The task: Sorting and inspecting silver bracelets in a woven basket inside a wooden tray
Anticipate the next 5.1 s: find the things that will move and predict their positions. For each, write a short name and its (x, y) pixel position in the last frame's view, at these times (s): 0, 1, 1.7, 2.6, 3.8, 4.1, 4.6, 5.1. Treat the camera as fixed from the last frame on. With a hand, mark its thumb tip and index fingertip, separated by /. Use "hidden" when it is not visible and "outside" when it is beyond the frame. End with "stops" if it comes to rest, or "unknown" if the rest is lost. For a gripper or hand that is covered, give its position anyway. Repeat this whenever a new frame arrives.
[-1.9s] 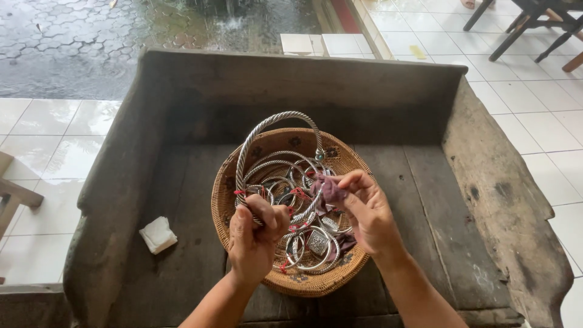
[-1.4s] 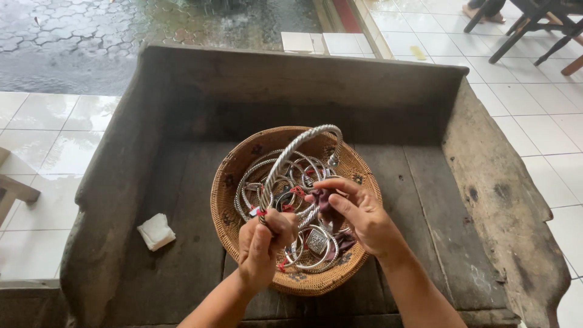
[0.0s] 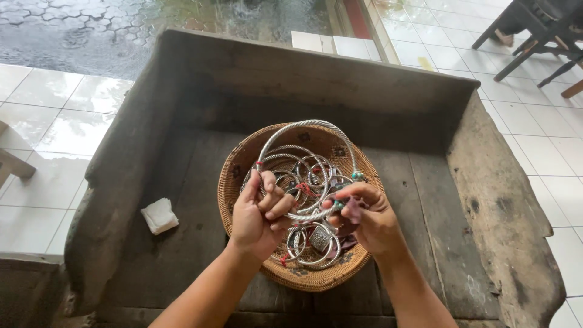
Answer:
large twisted silver hoop with turquoise tips: (301, 167) (310, 175) (325, 167) (326, 202) (324, 198) (330, 205) stops
small purple polishing cloth: (351, 209) (340, 200) (370, 195) (356, 205) (346, 194) (351, 198) (356, 203) (351, 206)
left hand: (252, 171)/(267, 188) (286, 223)/(302, 238) (289, 192)/(304, 213) (331, 211)/(330, 194) (321, 211)/(316, 209) (327, 217)/(324, 215) stops
right hand: (345, 206)/(339, 194) (342, 184)/(333, 187) (378, 177)/(370, 177) (336, 205)/(331, 196) (357, 185)/(338, 177) (341, 198)/(332, 196) (363, 186)/(361, 183) (353, 204)/(343, 181)

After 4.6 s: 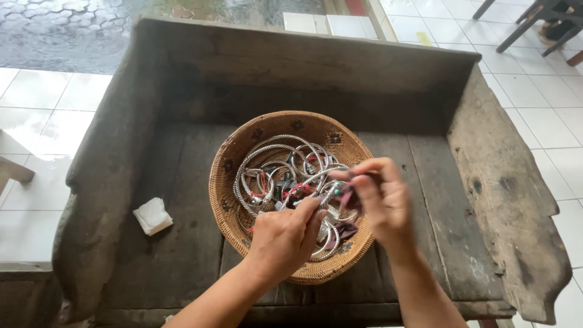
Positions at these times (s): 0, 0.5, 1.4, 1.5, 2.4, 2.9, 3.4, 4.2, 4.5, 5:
small purple polishing cloth: (350, 197) (345, 200) (331, 200) (332, 199) (331, 191) (334, 193) (335, 190) (336, 188) (341, 181) (339, 207)
left hand: (321, 213)/(318, 206) (321, 215)/(316, 209) (320, 218)/(316, 207) (320, 215)/(317, 204) (320, 214)/(317, 205) (318, 212)/(313, 207) (316, 212)/(313, 200) (316, 212)/(319, 201) (311, 207)/(310, 197) (323, 219)/(326, 198)
right hand: (357, 179)/(354, 176) (347, 198)/(335, 174) (334, 202)/(322, 189) (334, 199)/(316, 189) (332, 201)/(321, 174) (330, 197)/(317, 184) (330, 195)/(321, 182) (330, 194)/(318, 179) (341, 190)/(327, 163) (336, 186)/(330, 197)

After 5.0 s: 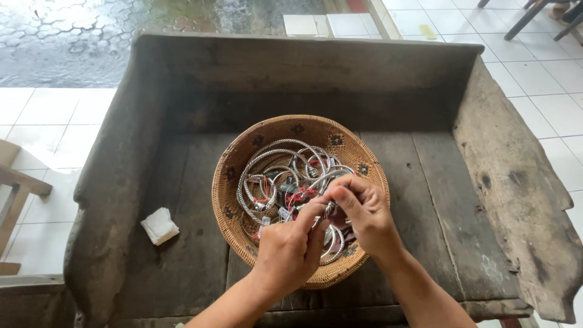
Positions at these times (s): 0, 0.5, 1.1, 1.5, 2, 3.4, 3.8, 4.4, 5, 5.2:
large twisted silver hoop with turquoise tips: (325, 210) (325, 216) (324, 206) (311, 197) (322, 203) (334, 210) (338, 218) (317, 188) (320, 192) (319, 175)
small purple polishing cloth: (339, 211) (328, 199) (322, 202) (343, 185) (344, 200) (415, 201) (422, 203) (385, 183) hidden hidden
left hand: (324, 224)/(325, 202) (325, 229)/(325, 213) (321, 224)/(320, 206) (311, 214)/(308, 200) (321, 222)/(321, 218) unknown
right hand: (335, 190)/(330, 201) (344, 202)/(318, 186) (327, 203)/(312, 193) (353, 197)/(343, 178) (333, 187)/(329, 190) (390, 196)/(388, 189) (400, 202)/(401, 196) (358, 176)/(361, 164) (338, 178)/(322, 161) (321, 201)/(305, 184)

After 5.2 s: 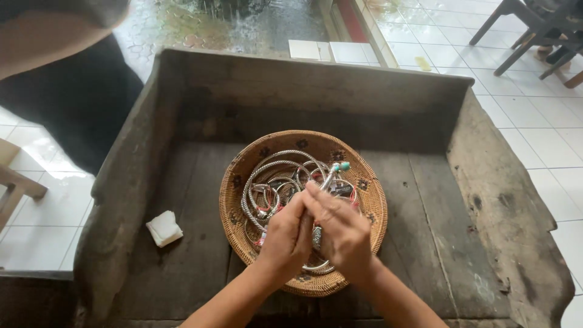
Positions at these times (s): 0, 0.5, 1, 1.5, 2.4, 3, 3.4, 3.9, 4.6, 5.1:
large twisted silver hoop with turquoise tips: (323, 184) (321, 190) (322, 195) (324, 198) (323, 197) (317, 199) (326, 200) (331, 193) (325, 205) (328, 202)
left hand: (314, 209)/(315, 217) (313, 210)/(318, 216) (319, 213)/(316, 225) (317, 215)/(313, 232) (315, 211)/(315, 227) (316, 212)/(316, 225) (316, 216)/(311, 231) (310, 213)/(317, 229) (320, 215)/(310, 232) (319, 216)/(310, 233)
right hand: (324, 209)/(310, 191) (322, 215)/(307, 196) (350, 185)/(332, 173) (345, 195)/(331, 173) (345, 201)/(329, 183) (337, 210)/(318, 190) (352, 191)/(335, 175) (362, 175)/(356, 170) (334, 191)/(327, 178) (343, 188)/(332, 173)

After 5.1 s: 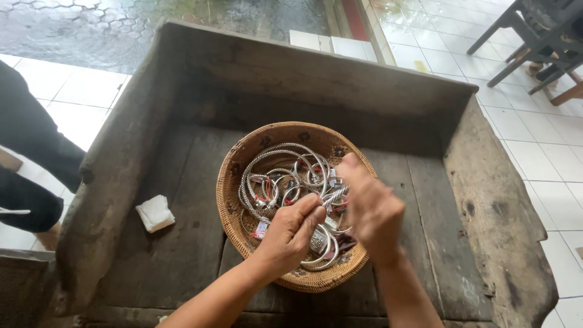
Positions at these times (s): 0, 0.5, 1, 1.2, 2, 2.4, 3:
small purple polishing cloth: hidden (372, 182) (371, 183) (370, 183) (369, 185) (360, 190) (345, 198)
left hand: (325, 210)/(314, 227) (320, 204)/(318, 223) (323, 207)/(320, 225) (323, 205)/(319, 224) (325, 211)/(323, 229) (326, 210)/(328, 221) (326, 210)/(323, 228)
right hand: (351, 183)/(341, 167) (362, 172)/(359, 158) (354, 180)/(346, 163) (347, 187)/(335, 174) (359, 179)/(354, 163) (338, 196)/(329, 181) (358, 185)/(345, 168)

